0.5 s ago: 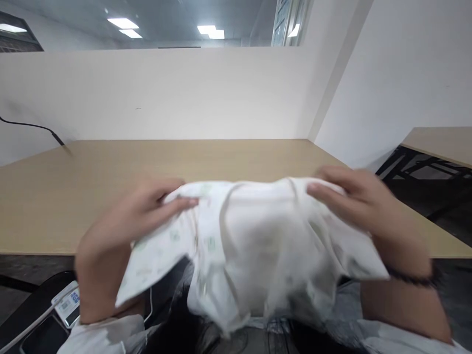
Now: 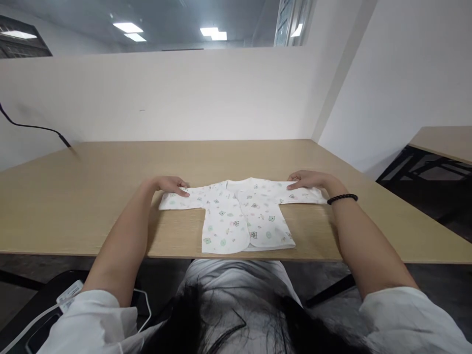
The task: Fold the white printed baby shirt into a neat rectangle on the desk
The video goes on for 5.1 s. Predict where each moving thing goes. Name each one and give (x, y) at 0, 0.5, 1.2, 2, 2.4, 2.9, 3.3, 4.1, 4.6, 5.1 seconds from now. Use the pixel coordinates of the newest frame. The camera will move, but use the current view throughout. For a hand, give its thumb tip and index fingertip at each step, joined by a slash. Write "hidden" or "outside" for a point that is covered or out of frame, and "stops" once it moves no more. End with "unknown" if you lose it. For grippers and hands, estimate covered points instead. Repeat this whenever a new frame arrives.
left hand: (189, 199)/(183, 199) (239, 196)/(238, 196) (230, 199)/(233, 199) (236, 194)/(238, 194) (235, 192)/(237, 196) (238, 190)/(237, 196) (233, 193)/(236, 191) (238, 204)/(239, 205) (241, 208)/(240, 209) (242, 206)/(237, 208)
right hand: (289, 192)/(292, 190) (244, 191)/(238, 192) (250, 186)/(247, 186) (244, 189)/(243, 190) (242, 190)/(242, 190) (240, 190)/(239, 193) (239, 192)/(238, 194) (247, 202)/(247, 204) stops

